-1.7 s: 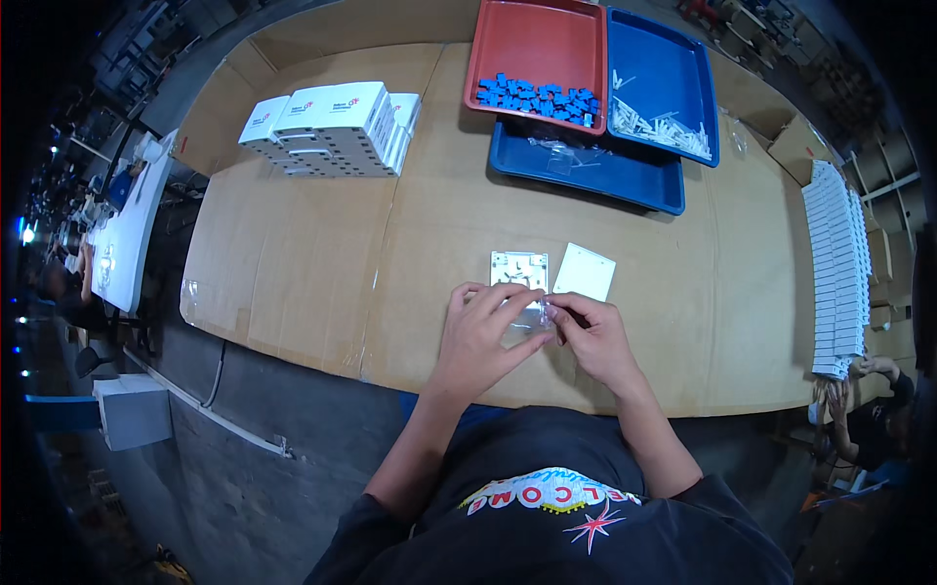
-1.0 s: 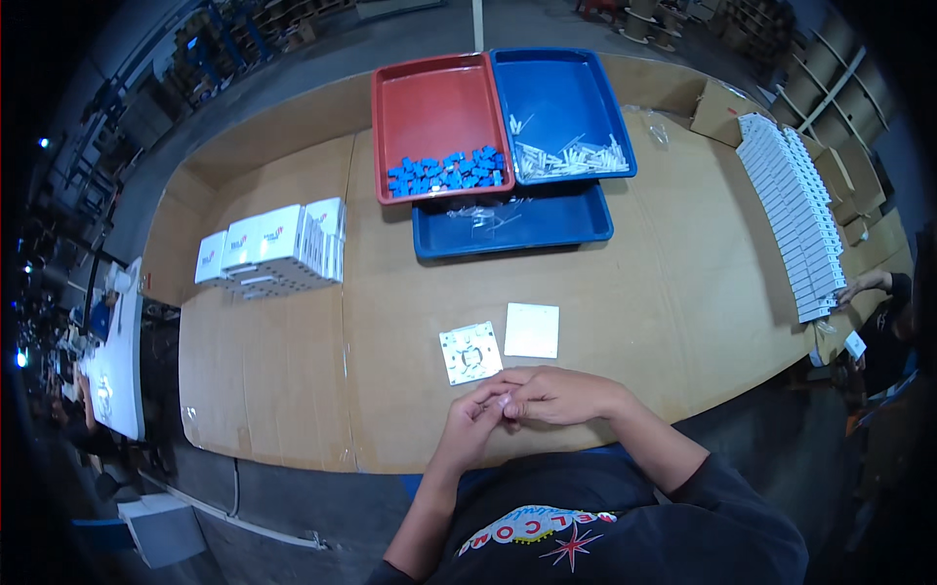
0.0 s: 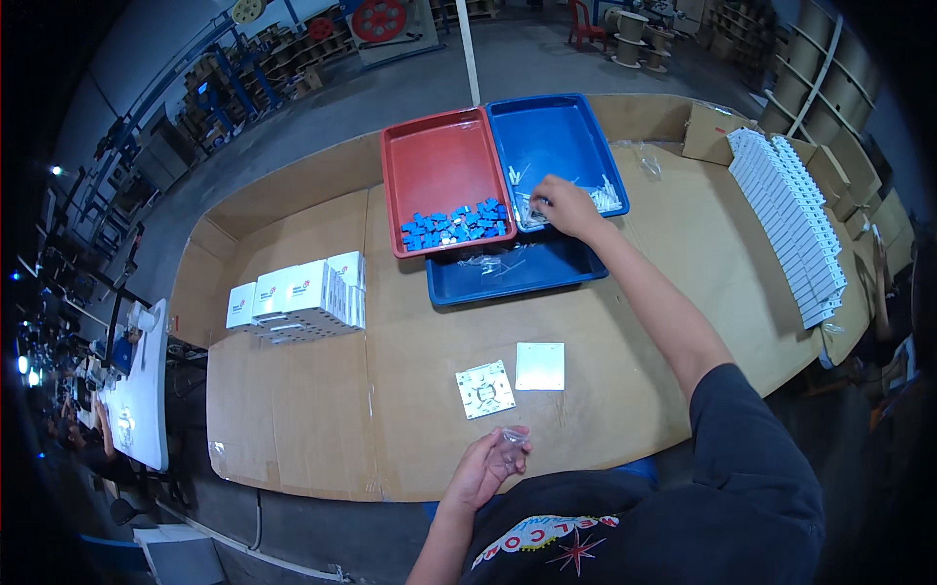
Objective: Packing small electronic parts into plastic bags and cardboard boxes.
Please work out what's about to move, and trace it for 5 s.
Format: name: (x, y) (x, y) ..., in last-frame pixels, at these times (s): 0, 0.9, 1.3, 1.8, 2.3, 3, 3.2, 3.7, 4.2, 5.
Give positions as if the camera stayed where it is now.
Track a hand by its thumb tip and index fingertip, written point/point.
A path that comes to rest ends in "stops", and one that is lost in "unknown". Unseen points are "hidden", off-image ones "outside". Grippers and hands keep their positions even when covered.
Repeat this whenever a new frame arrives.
small clear plastic bag: (509, 446) (516, 423) (520, 426) (523, 431) (523, 430) (528, 436) (533, 427) stops
white plastic wall plug: hidden hidden hidden hidden hidden (555, 264) (542, 377) (537, 410) (530, 423) (521, 440)
left hand: (495, 431)/(524, 434) (498, 410)/(529, 408) (502, 414)/(529, 413) (506, 417)/(539, 418) (505, 415)/(539, 414) (512, 420)/(546, 419) stops
right hand: (537, 205)/(536, 202) (530, 401)/(526, 398) (524, 421)/(517, 424) (546, 316)/(542, 317) (549, 207)/(548, 201) (553, 270)/(557, 261) (545, 380)/(548, 372) (545, 409)/(544, 402) (529, 418)/(523, 421) (547, 286)/(542, 284)

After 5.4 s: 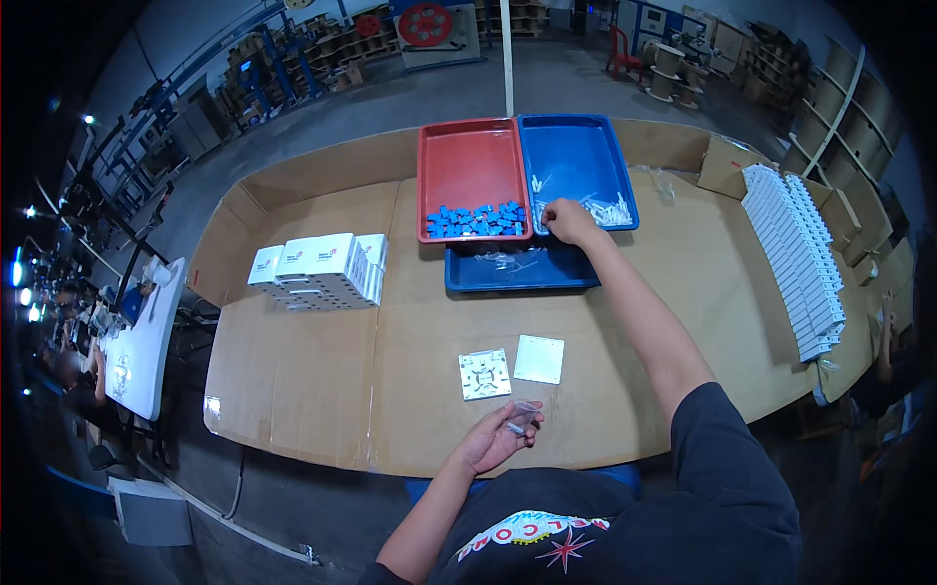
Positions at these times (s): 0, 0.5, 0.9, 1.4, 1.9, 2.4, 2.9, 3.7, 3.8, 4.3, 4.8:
small metal screw: hidden hidden hidden hidden hidden hidden (552, 198) (535, 380) (533, 385) hidden hidden
right hand: (549, 223)/(546, 221) (550, 218)/(549, 217) (565, 199)/(561, 200) (560, 204)/(562, 202) (549, 226)/(544, 226) (551, 226)/(548, 224) (546, 202)/(546, 200) (541, 379)/(539, 372) (540, 384)/(538, 377) (525, 390)/(519, 396) (547, 302)/(542, 303)

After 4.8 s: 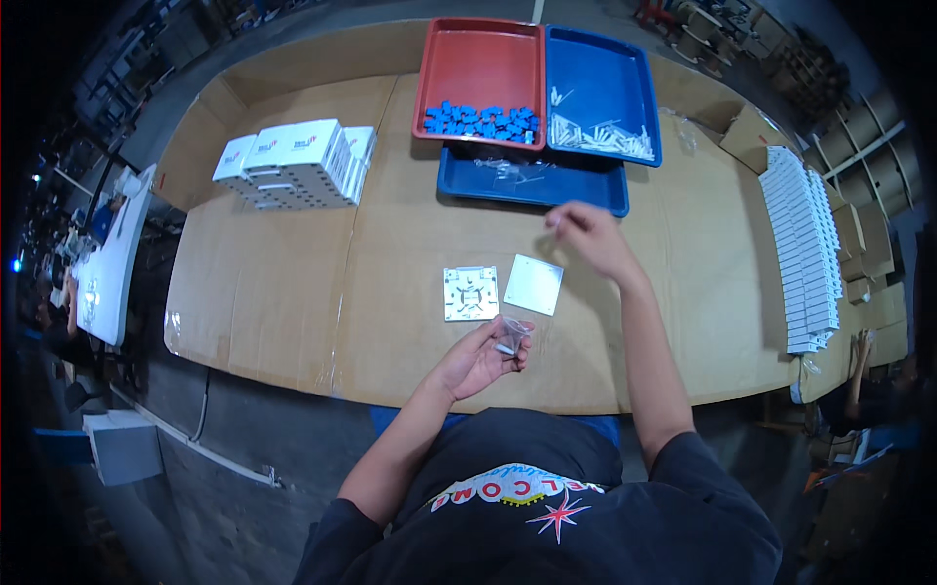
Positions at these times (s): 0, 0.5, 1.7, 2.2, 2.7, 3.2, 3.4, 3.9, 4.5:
small clear plastic bag: (511, 338) (507, 339) (511, 337) (511, 335) (520, 325) (512, 324) (506, 324) (513, 329) (513, 313)
white plastic wall plug: hidden (574, 128) (526, 304) hidden hidden hidden hidden hidden hidden
right hand: (557, 221)/(550, 222) (564, 137)/(574, 131) (527, 322)/(523, 320) (522, 335)/(515, 331) (532, 337)/(523, 322) (524, 328)/(521, 313) (519, 325)/(516, 312) (521, 332)/(519, 319) (520, 313)/(510, 305)

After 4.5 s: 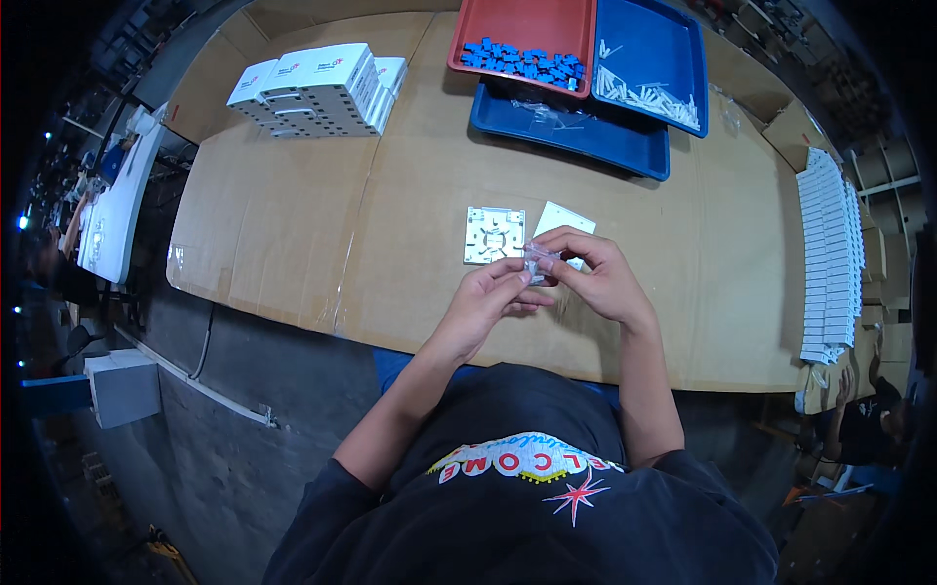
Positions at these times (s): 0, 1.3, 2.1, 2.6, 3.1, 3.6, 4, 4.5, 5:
small clear plastic bag: (537, 265) (521, 297) (531, 285) (513, 303) (508, 286) stops
thin clear splice sleeve: hidden hidden hidden hidden hidden hidden (662, 55) (548, 266) (539, 264)
left hand: (524, 274)/(539, 272) (513, 267)/(538, 285) (528, 291)/(548, 270) (514, 273)/(538, 281) (495, 266)/(529, 270) stops
right hand: (545, 265)/(535, 255) (531, 278)/(516, 285) (545, 254)/(525, 260) (531, 278)/(518, 289) (668, 93)/(662, 83) (654, 93)/(655, 89) (664, 71)/(664, 71) (572, 262)/(571, 257) (566, 261)/(563, 256)

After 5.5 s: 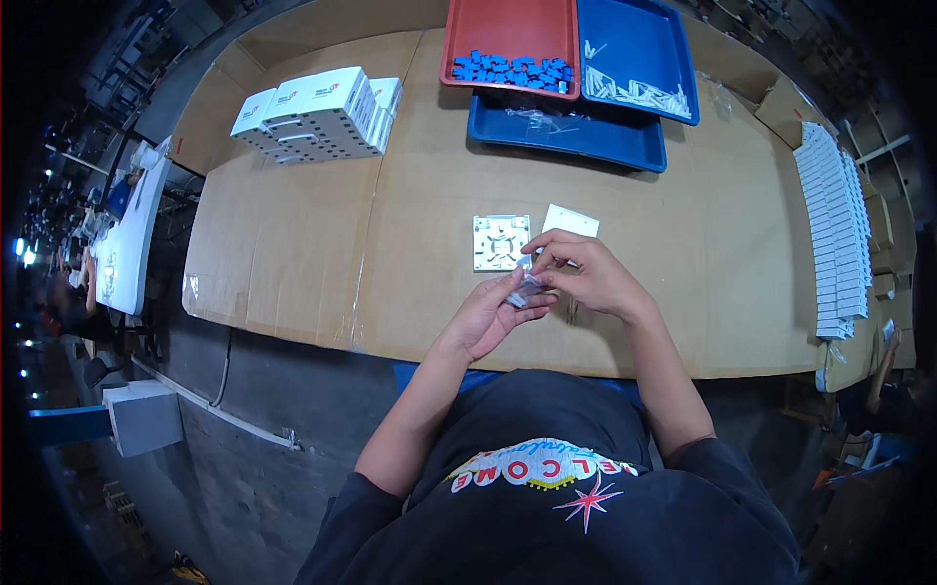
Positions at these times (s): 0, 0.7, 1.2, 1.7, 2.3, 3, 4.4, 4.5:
small clear plastic bag: (523, 285) (521, 281) (512, 266) (515, 280) (516, 275) (523, 283) (534, 293) (534, 294)
left hand: (516, 268)/(542, 276) (518, 269)/(532, 271) (503, 265)/(499, 251) (498, 265)/(497, 259) (499, 268)/(495, 261) (504, 269)/(502, 262) (518, 284)/(518, 275) (517, 283)/(518, 274)
right hand: (542, 276)/(539, 276) (537, 269)/(538, 265) (520, 263)/(524, 228) (527, 265)/(523, 256) (527, 265)/(525, 258) (533, 267)/(532, 259) (532, 285)/(535, 279) (533, 283)/(535, 279)

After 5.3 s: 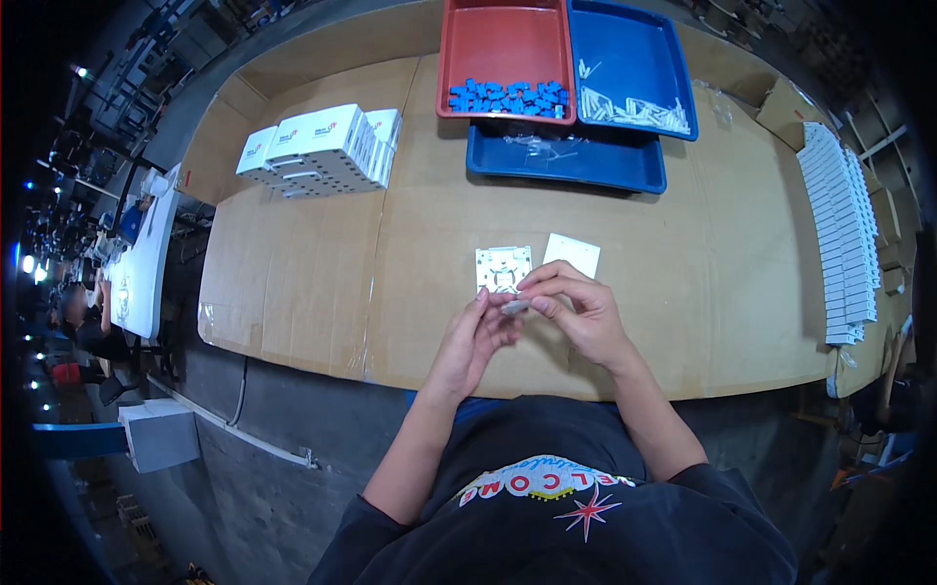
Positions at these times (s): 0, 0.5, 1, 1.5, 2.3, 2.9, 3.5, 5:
small clear plastic bag: (514, 306) (508, 310) (520, 306) (508, 305) (505, 279) (504, 280) (506, 282) (507, 302)
left hand: (489, 298)/(508, 303) (484, 297)/(496, 297) (501, 315)/(500, 308) (495, 316)/(483, 281) (492, 291)/(490, 276) (492, 295)/(488, 284) (503, 311)/(498, 289) (511, 332)/(477, 276)
right hand: (531, 309)/(519, 300) (524, 311)/(514, 284) (518, 319)/(513, 288) (518, 316)/(511, 298) (524, 284)/(522, 265) (528, 286)/(522, 277) (533, 285)/(525, 279) (551, 256)/(543, 240)

